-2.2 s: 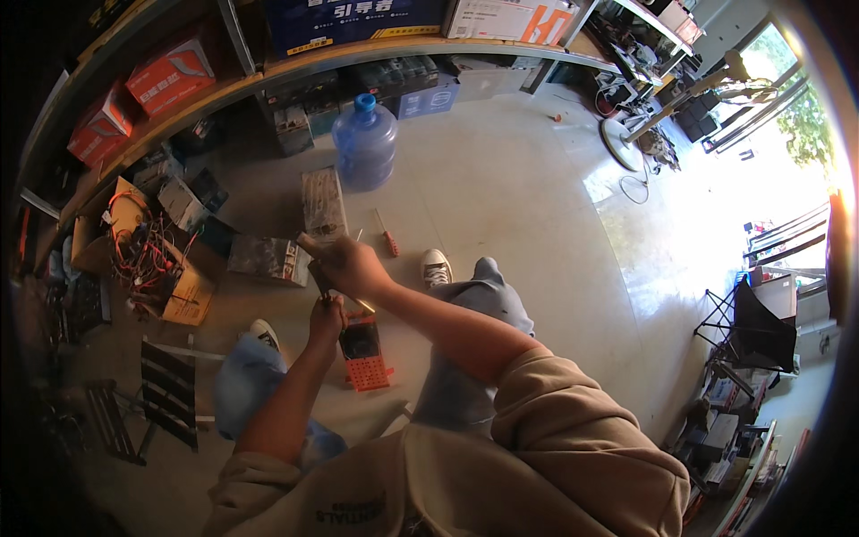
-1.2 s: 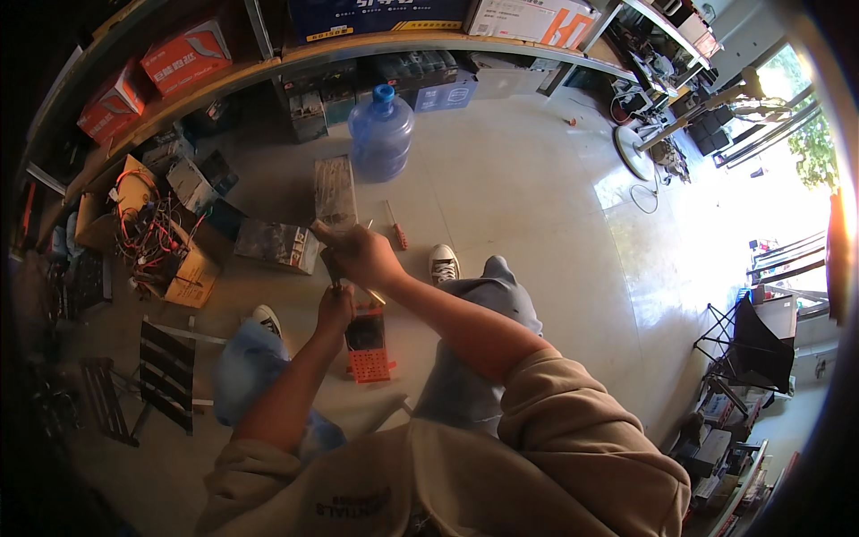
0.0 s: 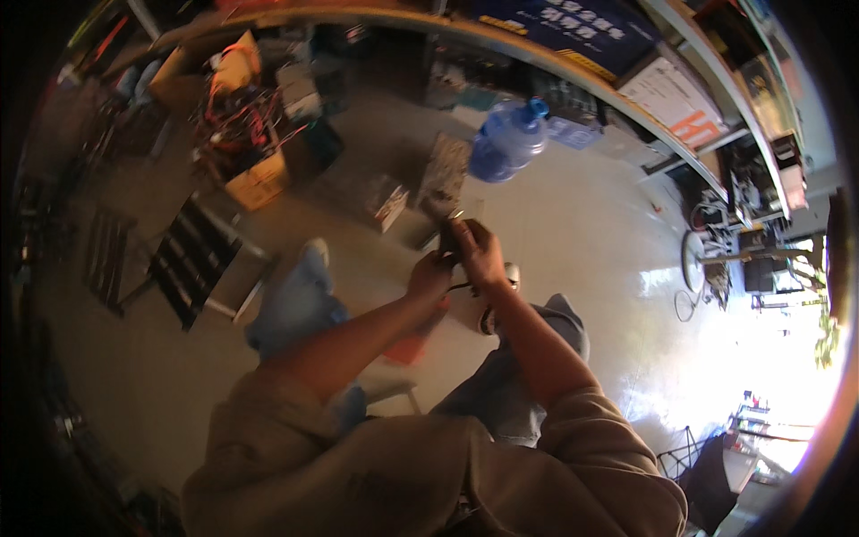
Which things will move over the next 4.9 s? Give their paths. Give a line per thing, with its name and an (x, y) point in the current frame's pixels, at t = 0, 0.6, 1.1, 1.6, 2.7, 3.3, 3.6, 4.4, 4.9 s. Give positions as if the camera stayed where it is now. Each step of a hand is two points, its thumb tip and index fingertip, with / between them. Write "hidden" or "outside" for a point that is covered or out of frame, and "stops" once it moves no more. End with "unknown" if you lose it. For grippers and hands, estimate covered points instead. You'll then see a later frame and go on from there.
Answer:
orange battery tester with metal clamps: (419, 332) (419, 328) hidden hidden hidden (390, 348) (377, 335) (392, 334) (404, 335)
left hand: (452, 256)/(452, 263) (465, 247)/(459, 253) (428, 237)/(417, 242) (426, 212)/(423, 220) (436, 210)/(432, 222) (409, 240)/(400, 243) (394, 249)/(389, 253) (413, 263)/(410, 260) (434, 270)/(426, 264)
right hand: (455, 223)/(453, 231) (436, 222)/(442, 219) (398, 214)/(407, 206) (376, 207)/(388, 204) (388, 205)/(401, 199) (381, 225)/(385, 214) (375, 244)/(389, 224) (402, 252)/(418, 234) (437, 244)/(447, 235)

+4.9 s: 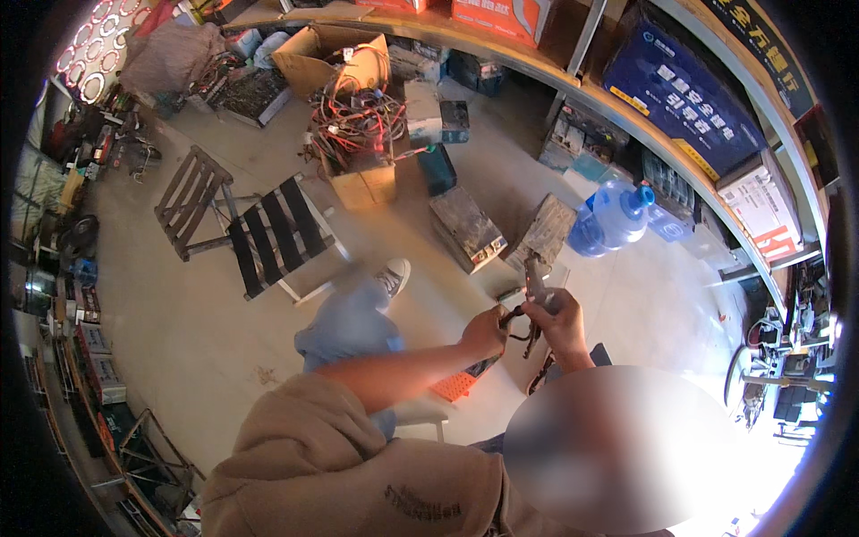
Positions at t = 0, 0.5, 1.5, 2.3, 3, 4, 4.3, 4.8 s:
orange battery tester with metal clamps: (463, 379) (469, 382) (496, 379) (501, 389) (513, 363) (764, 466) hidden hidden
left hand: (510, 326)/(504, 318) (514, 334)/(511, 322) (498, 336)/(498, 326) (507, 335)/(509, 327) (491, 383)/(495, 374) (707, 449)/(713, 426) (746, 459)/(747, 450) unknown
right hand: (525, 305)/(535, 299) (532, 302)/(541, 306) (545, 300)/(540, 307) (531, 320)/(549, 315) (520, 372)/(548, 347) unknown

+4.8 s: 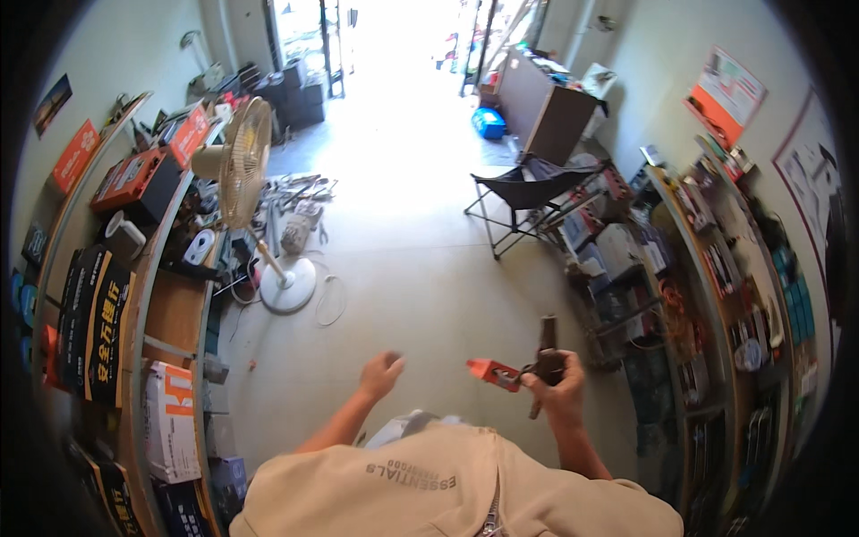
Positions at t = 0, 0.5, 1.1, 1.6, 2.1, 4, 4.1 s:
orange battery tester with metal clamps: (498, 375) (473, 226) (389, 110) (384, 74) (392, 47) (408, 16) (408, 16)
left hand: (398, 361)/(396, 359) (415, 237)/(412, 239) (424, 111)/(423, 113) (405, 70)/(404, 71) (406, 51)/(406, 52) (403, 16)/(403, 16) (403, 16)/(403, 16)
right hand: (525, 376)/(545, 355) (486, 200)/(497, 193) (422, 88)/(425, 82) (408, 49)/(406, 48) (416, 34)/(416, 35) (425, 16)/(427, 18) (425, 17)/(427, 18)

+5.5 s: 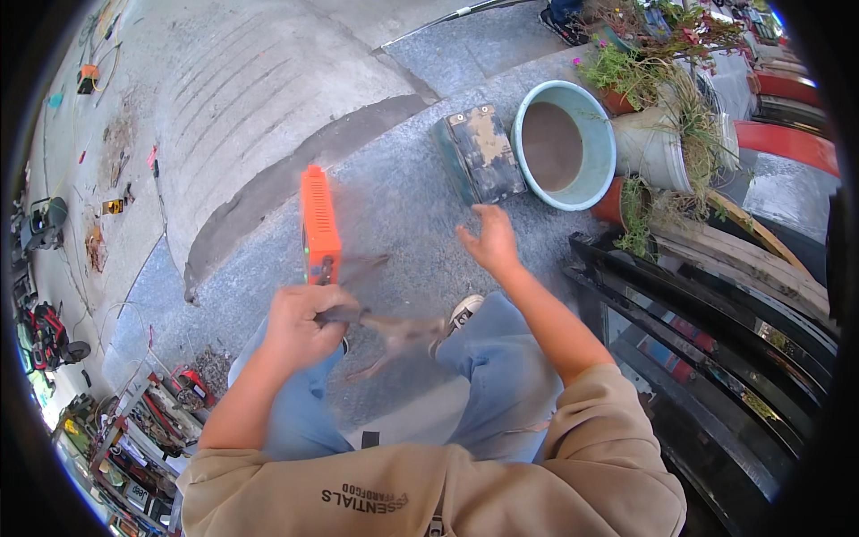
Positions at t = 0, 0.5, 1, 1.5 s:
orange battery tester with metal clamps: (321, 231) (359, 205) (376, 251) (352, 201)
worn dark lead-acid battery: (481, 157) (473, 154) (472, 182) (477, 244)
left hand: (340, 312)/(351, 307) (369, 263)/(374, 250) (364, 257)/(360, 245) (374, 242)/(385, 233)
right hand: (460, 231)/(477, 210) (466, 160)/(497, 116) (468, 198)/(485, 148) (487, 261)/(497, 220)

